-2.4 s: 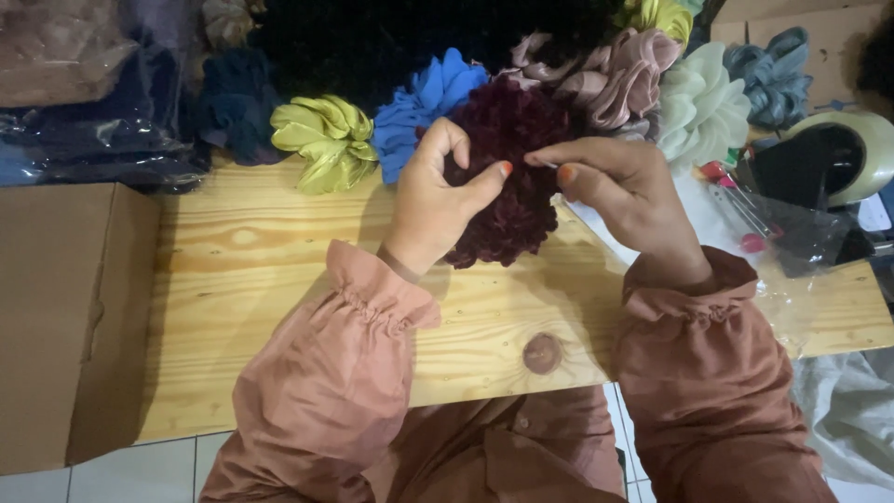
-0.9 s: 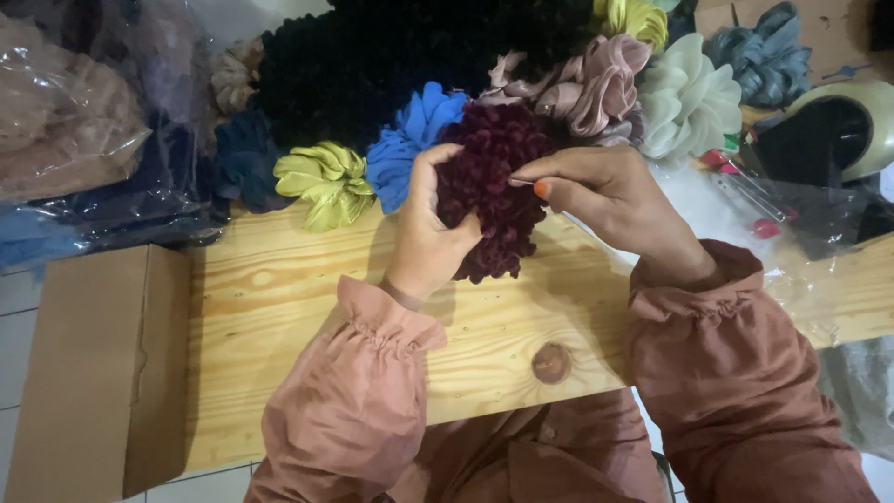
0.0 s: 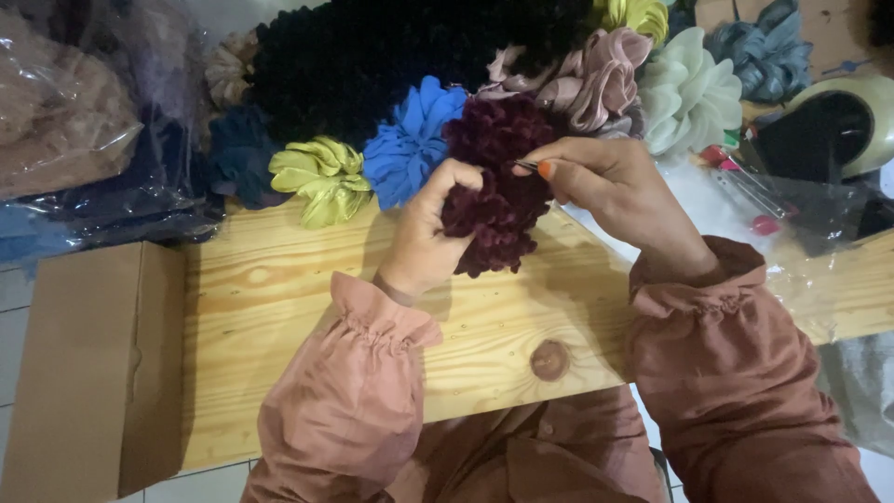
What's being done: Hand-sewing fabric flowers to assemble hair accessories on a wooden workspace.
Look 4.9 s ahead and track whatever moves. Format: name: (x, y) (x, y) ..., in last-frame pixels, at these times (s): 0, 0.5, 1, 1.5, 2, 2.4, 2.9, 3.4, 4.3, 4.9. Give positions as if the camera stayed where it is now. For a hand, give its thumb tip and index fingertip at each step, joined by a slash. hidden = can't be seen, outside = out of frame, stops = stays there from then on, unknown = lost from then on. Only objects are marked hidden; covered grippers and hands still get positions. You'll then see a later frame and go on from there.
small thin metal sewing tool: (528, 165) (518, 187) (523, 174) (529, 165) (512, 196) (511, 205) (514, 220) (519, 186) (530, 169) (525, 177)
left hand: (491, 223)/(487, 185) (509, 235)/(487, 200) (495, 198)/(468, 219) (484, 201)/(463, 185) (493, 186)/(462, 124) (482, 188)/(483, 163) (490, 187)/(461, 189) (493, 205)/(471, 188) (473, 194)/(461, 170) (478, 193)/(448, 170)
right hand: (546, 165)/(520, 165) (531, 187)/(510, 179) (537, 172)/(513, 173) (544, 165)/(518, 144) (520, 189)/(493, 176) (525, 198)/(495, 185) (523, 215)/(496, 209) (533, 187)/(508, 176) (545, 171)/(522, 163) (541, 179)/(514, 177)

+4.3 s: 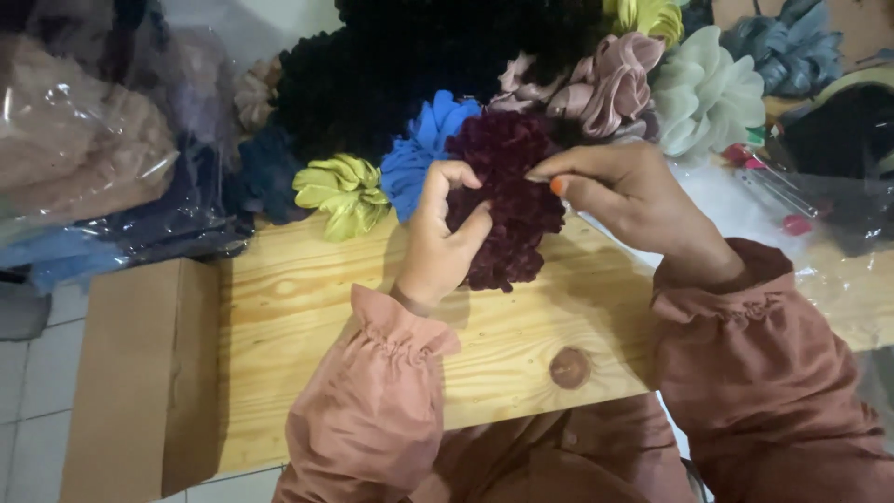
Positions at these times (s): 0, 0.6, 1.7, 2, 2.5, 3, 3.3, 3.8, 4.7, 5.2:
small thin metal sewing tool: (541, 179) (535, 187) (528, 213) (529, 201) (533, 192) (536, 193) (538, 198) (530, 197) (537, 195) (545, 183)
left hand: (487, 204)/(474, 182) (491, 203)/(461, 182) (501, 202)/(474, 181) (496, 208)/(472, 183) (492, 205)/(472, 182) (498, 211)/(500, 195) (508, 208)/(497, 195) (523, 230)/(499, 185) (499, 221)/(485, 146) (495, 224)/(478, 153)
right hand: (556, 180)/(533, 174) (551, 188)/(525, 187) (547, 210)/(519, 203) (548, 198)/(523, 195) (547, 187)/(522, 185) (552, 191)/(522, 183) (550, 197)/(522, 189) (543, 196)/(523, 193) (550, 191)/(521, 174) (564, 185)/(537, 182)

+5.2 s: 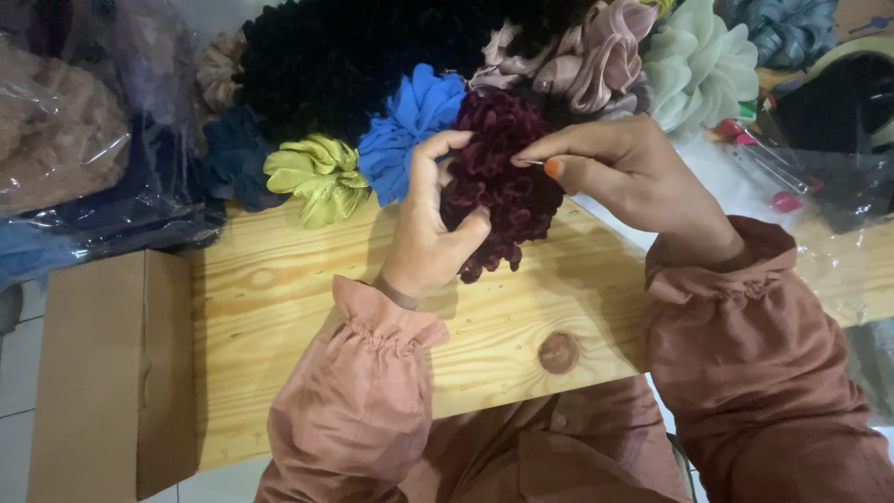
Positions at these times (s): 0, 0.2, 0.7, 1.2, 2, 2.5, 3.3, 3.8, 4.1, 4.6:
maroon ruffled fabric flower: (501, 182) (501, 182) (504, 183) (502, 186) (500, 185) (504, 194) (501, 190) (492, 184) (485, 185) (476, 200)
small thin metal sewing tool: (532, 162) (530, 161) (544, 144) (531, 178) (545, 156) (559, 153) (535, 174) (534, 160) (546, 146) (581, 149)
left hand: (480, 206)/(460, 131) (478, 206)/(461, 131) (479, 201)/(488, 156) (495, 189)/(479, 186) (460, 197)/(449, 116) (498, 186)/(477, 201) (488, 197)/(469, 195) (456, 190)/(445, 170) (425, 172)/(423, 154) (407, 150)/(462, 128)
right hand: (553, 164)/(523, 161) (548, 162)/(522, 162) (561, 149)/(534, 145) (540, 177)/(517, 175) (556, 156)/(533, 156) (577, 153)/(542, 151) (544, 175)/(521, 172) (544, 159)/(522, 157) (560, 151)/(534, 149) (599, 155)/(579, 135)

